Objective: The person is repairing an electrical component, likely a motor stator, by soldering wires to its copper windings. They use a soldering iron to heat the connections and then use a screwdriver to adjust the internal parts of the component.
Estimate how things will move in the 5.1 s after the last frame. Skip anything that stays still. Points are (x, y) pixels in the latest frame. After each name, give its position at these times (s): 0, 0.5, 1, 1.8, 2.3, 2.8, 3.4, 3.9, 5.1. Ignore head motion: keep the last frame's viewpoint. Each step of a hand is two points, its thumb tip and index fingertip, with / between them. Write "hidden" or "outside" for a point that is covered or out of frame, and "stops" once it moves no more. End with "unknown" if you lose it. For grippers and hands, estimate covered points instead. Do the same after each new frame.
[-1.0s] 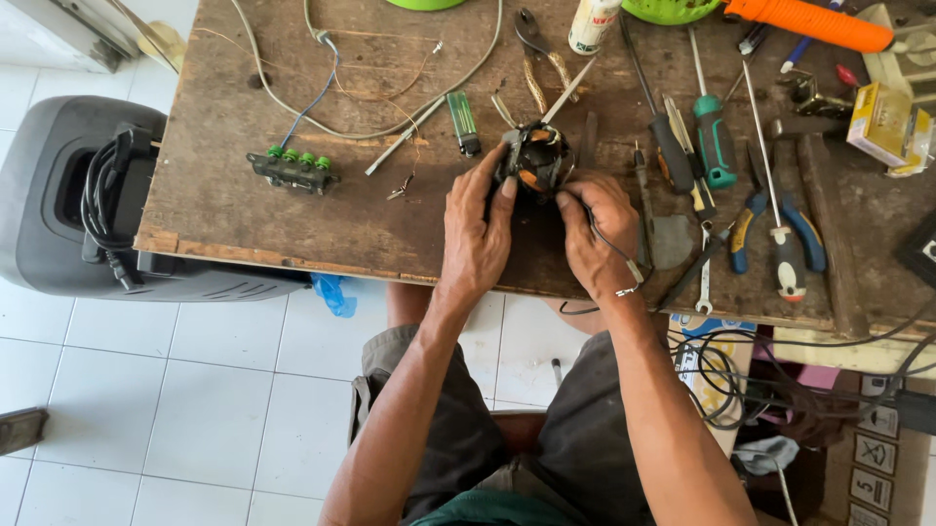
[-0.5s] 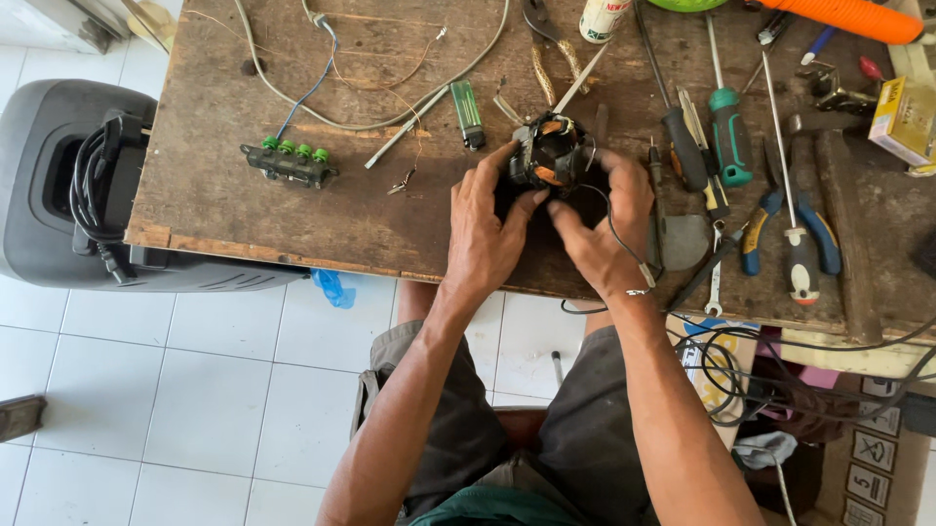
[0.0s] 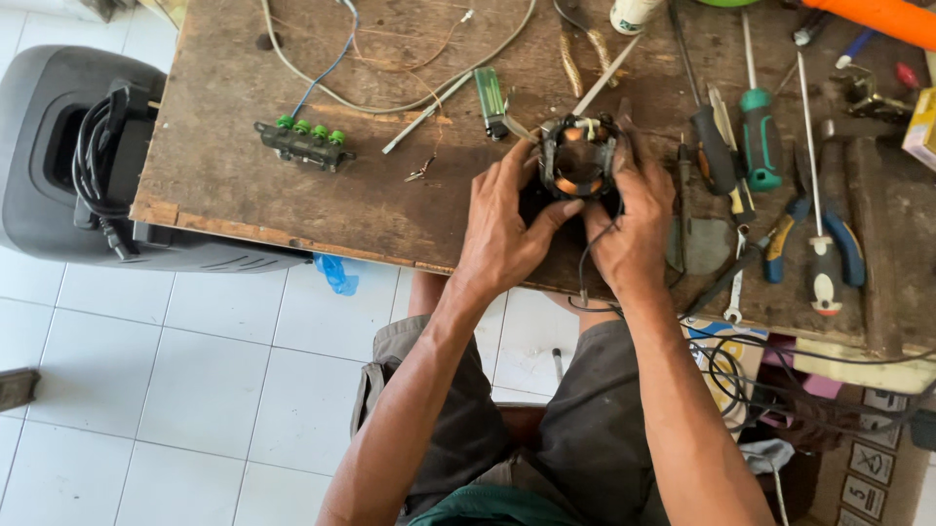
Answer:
left hand: (583, 211)/(535, 131) (564, 209)/(531, 128) (564, 202)/(531, 130) (563, 201)/(537, 133) (562, 209)/(540, 136) (563, 203)/(546, 138) (563, 207)/(546, 140) (557, 213)/(546, 141) (568, 205)/(547, 135)
right hand: (580, 183)/(611, 131) (585, 183)/(616, 132) (580, 189)/(622, 137) (563, 187)/(614, 145) (558, 190)/(636, 122) (558, 194)/(632, 127) (551, 196)/(624, 133) (550, 198)/(624, 135) (552, 191)/(618, 127)

